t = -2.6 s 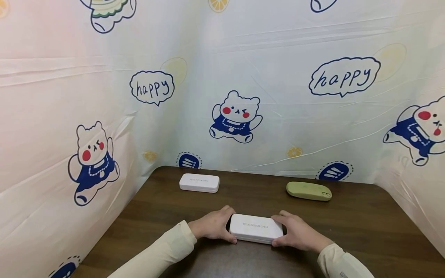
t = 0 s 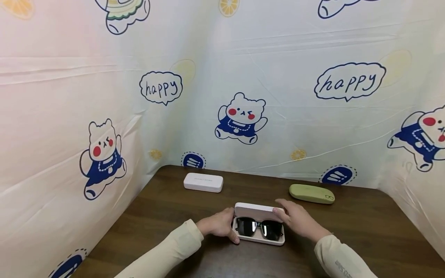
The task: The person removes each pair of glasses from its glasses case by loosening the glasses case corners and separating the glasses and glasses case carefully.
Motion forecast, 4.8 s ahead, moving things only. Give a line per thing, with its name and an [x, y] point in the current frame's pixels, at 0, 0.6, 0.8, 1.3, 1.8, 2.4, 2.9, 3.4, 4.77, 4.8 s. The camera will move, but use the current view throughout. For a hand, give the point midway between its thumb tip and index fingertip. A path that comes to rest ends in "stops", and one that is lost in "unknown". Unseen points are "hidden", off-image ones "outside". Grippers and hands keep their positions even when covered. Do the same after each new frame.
black sunglasses: [259, 228] [255, 227] [255, 227] [256, 224] [258, 226] [263, 253] [262, 273] [257, 275] [265, 275] [265, 275]
right hand: [266, 207] [252, 225] [251, 224] [253, 222] [256, 226] [261, 253] outside [257, 277] [270, 219] [270, 219]

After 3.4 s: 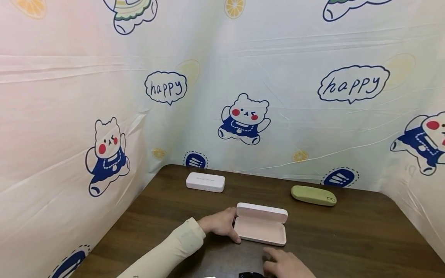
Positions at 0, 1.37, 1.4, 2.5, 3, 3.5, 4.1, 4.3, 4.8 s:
right hand: [259, 277] [272, 219] [272, 219] [271, 226] [271, 229] stops

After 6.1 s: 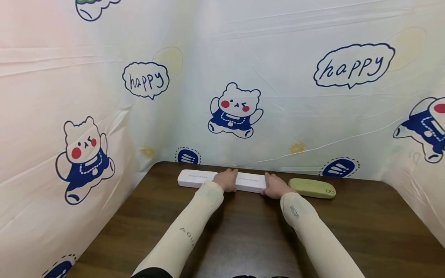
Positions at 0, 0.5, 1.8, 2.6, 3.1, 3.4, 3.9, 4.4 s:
green glasses case: [312, 188] [313, 187] [311, 191] [302, 216] [278, 227] [270, 230] stops
left hand: [230, 180] [249, 181] [290, 190] [277, 215] [253, 226] [243, 229] stops
right hand: [258, 183] [286, 174] [322, 192] [310, 220] [286, 230] [276, 232] stops

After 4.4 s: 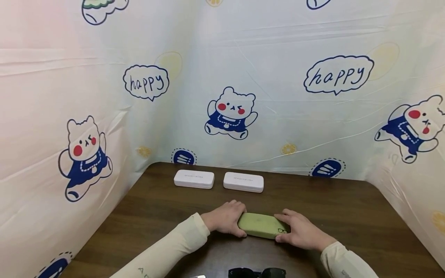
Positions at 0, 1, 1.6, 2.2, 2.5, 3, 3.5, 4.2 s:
green glasses case: [264, 226] [264, 226] [264, 226] [264, 225] [264, 223] [263, 221] [258, 219] [259, 218]
right hand: [268, 228] [266, 224] [266, 222] [268, 215] [268, 213] [267, 209] [253, 225] [257, 221]

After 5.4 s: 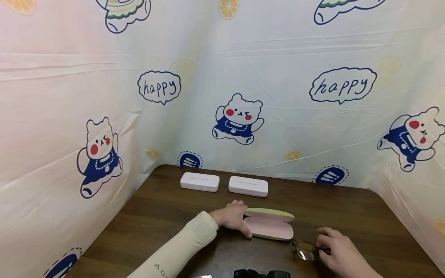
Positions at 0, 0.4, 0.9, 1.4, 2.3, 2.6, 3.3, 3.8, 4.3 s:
amber-lens tortoiseshell glasses: [315, 251] [322, 267] [326, 275] [331, 273] stops
right hand: [312, 253] [319, 265] [327, 277] [316, 258] [281, 214] [278, 214] [274, 223] [275, 228] [275, 232]

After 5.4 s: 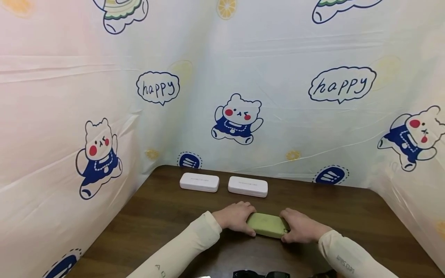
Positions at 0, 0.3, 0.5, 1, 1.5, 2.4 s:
green glasses case: [268, 225] [273, 215] [278, 208] [291, 192] stops
left hand: [249, 225] [255, 216] [261, 207] [274, 192] [276, 190] [270, 197]
right hand: [274, 231] [281, 221] [285, 212] [297, 195] [298, 192] unknown

